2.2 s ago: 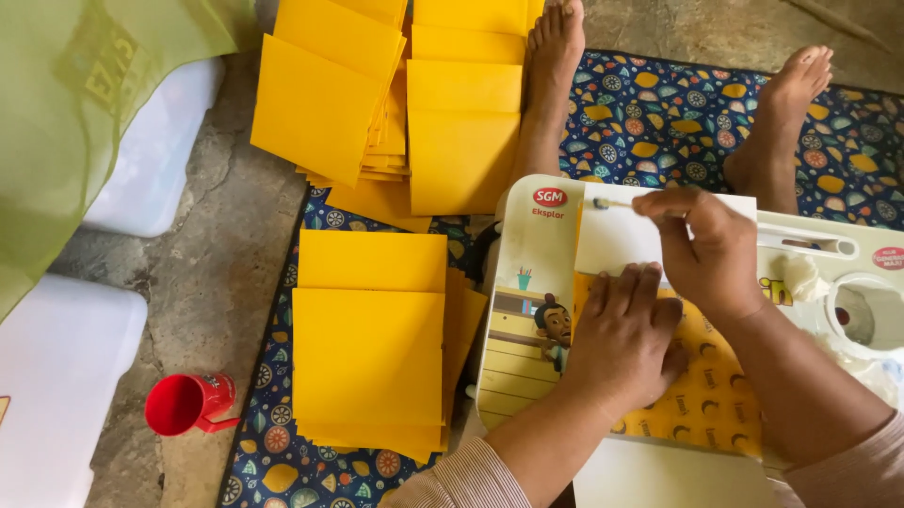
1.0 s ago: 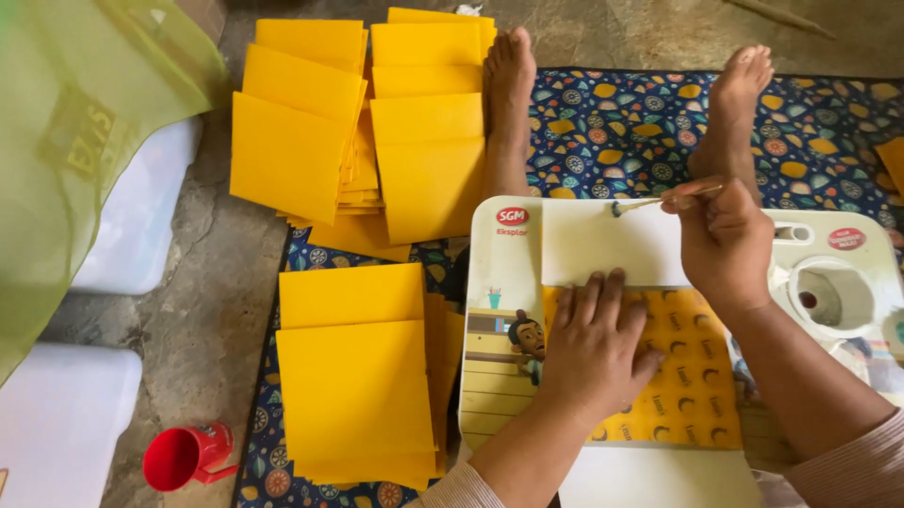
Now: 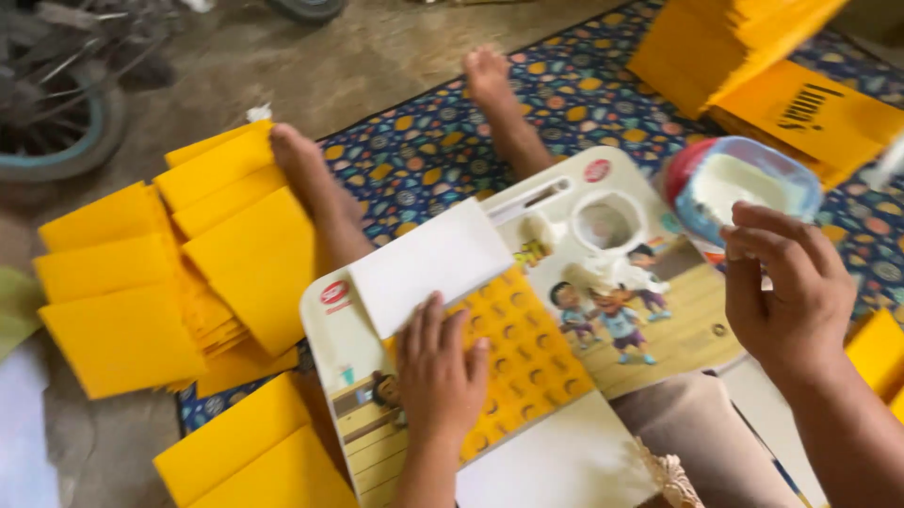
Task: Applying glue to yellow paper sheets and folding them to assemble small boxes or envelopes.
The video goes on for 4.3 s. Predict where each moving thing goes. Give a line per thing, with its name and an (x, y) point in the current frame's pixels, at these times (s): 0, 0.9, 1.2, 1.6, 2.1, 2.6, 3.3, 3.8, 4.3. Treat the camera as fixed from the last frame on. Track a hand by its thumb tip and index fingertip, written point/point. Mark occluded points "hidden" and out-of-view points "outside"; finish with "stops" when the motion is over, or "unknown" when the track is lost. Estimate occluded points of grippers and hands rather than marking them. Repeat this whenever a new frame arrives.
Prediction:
yellow and white paper sheet with patterned panel: (492, 361) (492, 361) (492, 361) (492, 361) (490, 366) (497, 373) stops
thin wooden glue brush: (749, 243) (732, 244) (719, 263) stops
left hand: (478, 339)/(462, 311) (461, 335)/(455, 308) (460, 337)/(454, 308) (343, 330)/(330, 304) (302, 336)/(357, 284) (456, 339)/(448, 333) (469, 345)/(444, 297) (472, 340)/(443, 294) (465, 342)/(440, 297)
right hand: (739, 244)/(738, 243) (736, 279)/(730, 270) (619, 316)/(610, 308) (514, 342)/(496, 320) (571, 278)/(568, 265) (547, 264)/(538, 246) (432, 331)/(423, 254) (432, 340)/(432, 254) (462, 299)/(450, 242)

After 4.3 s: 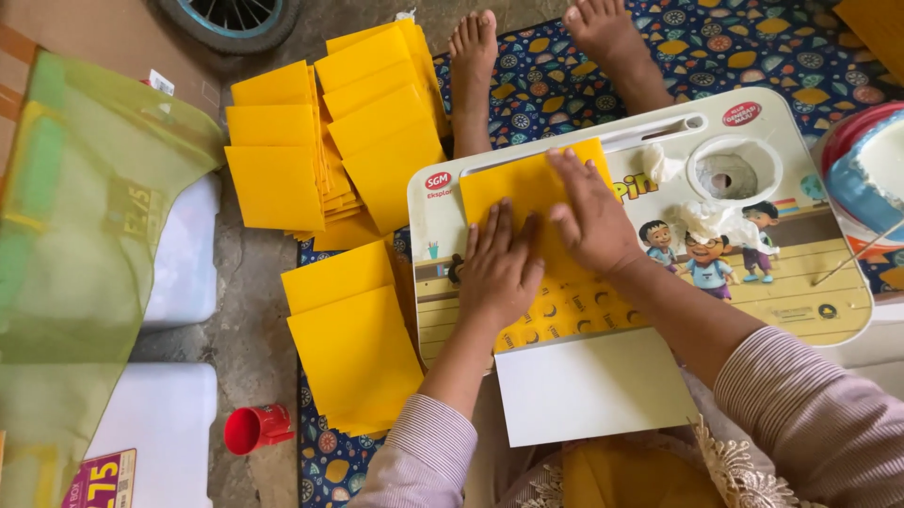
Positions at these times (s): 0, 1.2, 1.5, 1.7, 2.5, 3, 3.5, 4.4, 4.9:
yellow and white paper sheet with patterned panel: (565, 296) (546, 284) (534, 277) (508, 238) (524, 237) (521, 239) (525, 233) (536, 224) (538, 215)
thin wooden glue brush: (859, 254) (859, 254) (865, 248) outside outside outside outside (668, 259) (709, 314)
left hand: (541, 256)/(530, 210) (474, 246)/(457, 220) (464, 252)/(453, 220) (446, 233)/(435, 195) (572, 300)/(561, 241) (578, 297)/(563, 240) (582, 295)/(567, 236) (591, 288)/(571, 233) (590, 288)/(569, 234)
right hand: (549, 206)/(553, 153) (891, 305)/(860, 262) (867, 299)/(844, 264) outside outside outside outside (666, 249)/(665, 241) (723, 315)/(726, 302)

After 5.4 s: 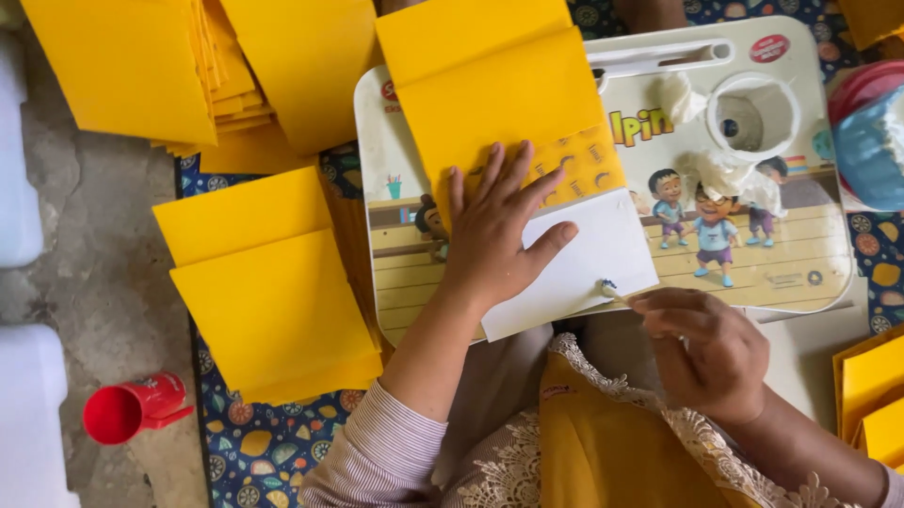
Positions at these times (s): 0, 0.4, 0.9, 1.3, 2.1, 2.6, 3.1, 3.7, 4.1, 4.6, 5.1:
yellow and white paper sheet with patterned panel: (516, 148) (514, 148) (506, 151) (514, 145) (505, 148) (509, 150) (514, 157) (528, 163) (529, 161) (531, 158) (520, 156)
thin wooden glue brush: (636, 305) (545, 333) (522, 333) (645, 295) (502, 259) (491, 299) (758, 218) outside outside outside (534, 259)
left hand: (574, 229)/(559, 172) (484, 177)/(505, 132) (455, 164)/(488, 125) (458, 165)/(489, 124) (440, 152)/(476, 121) (436, 149)/(474, 117) (441, 165)/(464, 127) (416, 167)/(453, 131) (416, 168)/(453, 134) (425, 163)/(461, 126) (424, 158)/(456, 120)
right hand: (656, 314)/(662, 315) (572, 347)/(570, 346) (564, 333)/(556, 330) (698, 297)/(708, 293) (525, 251)/(523, 246) (521, 308)/(512, 312) (795, 254)/(778, 248) outside outside outside (557, 252)/(555, 253)

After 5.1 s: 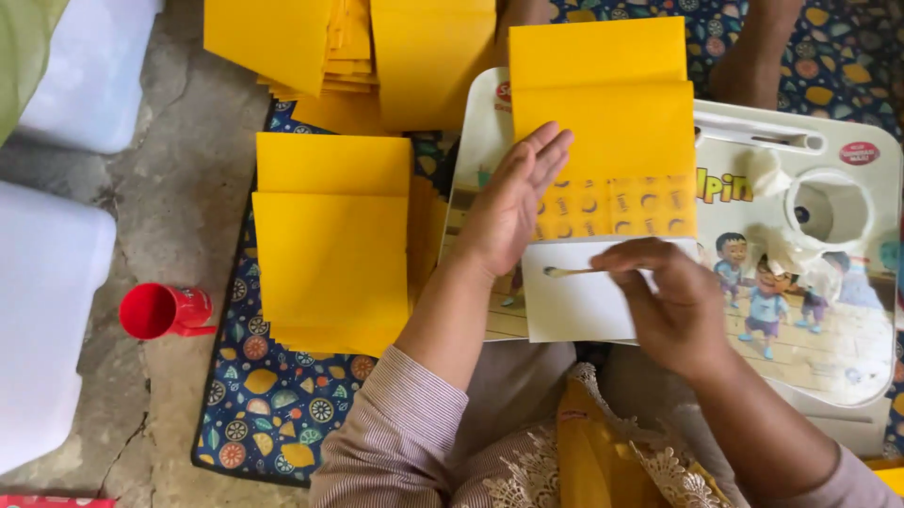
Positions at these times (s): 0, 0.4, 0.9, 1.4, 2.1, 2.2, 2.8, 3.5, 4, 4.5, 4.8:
thin wooden glue brush: (593, 270) (552, 268) (578, 322) (544, 309) (574, 330) (573, 317) (565, 243) (758, 279) (733, 275) (753, 348) (729, 277)
left hand: (521, 152)/(553, 130) (535, 147)/(566, 126) (536, 144)/(567, 122) (538, 147)/(568, 124) (538, 143)/(567, 123) (536, 143)/(568, 123) (537, 143)/(569, 125) (532, 154)/(563, 127) stops
right hand: (616, 270)/(617, 268) (567, 272)/(568, 269) (621, 327)/(613, 328) (572, 323)/(558, 324) (606, 331)/(604, 321) (606, 315)/(606, 306) (590, 243)/(596, 235) (809, 296)/(814, 305) (768, 283)/(766, 286) (790, 363)/(790, 363) (764, 292)/(764, 297)

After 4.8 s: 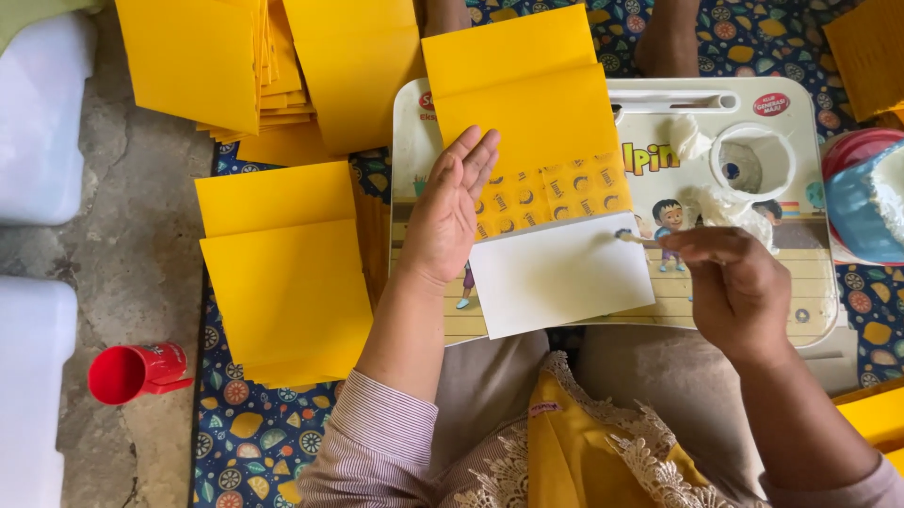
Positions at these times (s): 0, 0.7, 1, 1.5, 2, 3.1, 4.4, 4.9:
thin wooden glue brush: (661, 243) (673, 309) (688, 301) (618, 325) (681, 302) outside (822, 278) (822, 278)
left hand: (446, 158)/(478, 129) (450, 159)/(481, 129) (451, 160)/(482, 129) (451, 159)/(482, 129) (464, 162)/(487, 132) (457, 175)/(479, 143) (500, 183)/(488, 145) (477, 202)/(465, 165)
right hand: (696, 251)/(694, 256) (704, 317)/(704, 317) (715, 308)/(720, 306) (636, 339)/(636, 335) (714, 312)/(732, 328) outside (624, 395)/(607, 364) (582, 365)/(571, 329)

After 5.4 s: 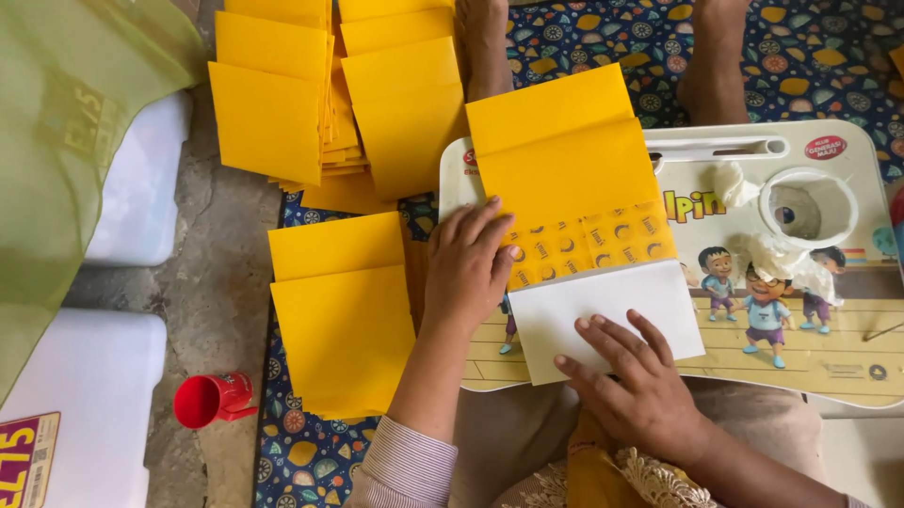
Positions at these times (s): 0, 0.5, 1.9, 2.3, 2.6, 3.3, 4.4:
yellow and white paper sheet with patterned panel: (582, 226) (565, 191) (569, 175) (563, 177) (568, 179) (569, 181) (577, 179)
left hand: (513, 248)/(507, 219) (517, 252)/(507, 216) (526, 260)/(521, 210) (550, 240)/(538, 219) (556, 243)/(542, 211) (557, 251)/(503, 198) (541, 256)/(496, 204)
right hand: (579, 384)/(562, 353) (596, 297)/(590, 287) (543, 226)/(542, 163) (740, 139)/(672, 115) (780, 117)/(700, 80) (704, 115)/(628, 103) (549, 226)/(547, 159)

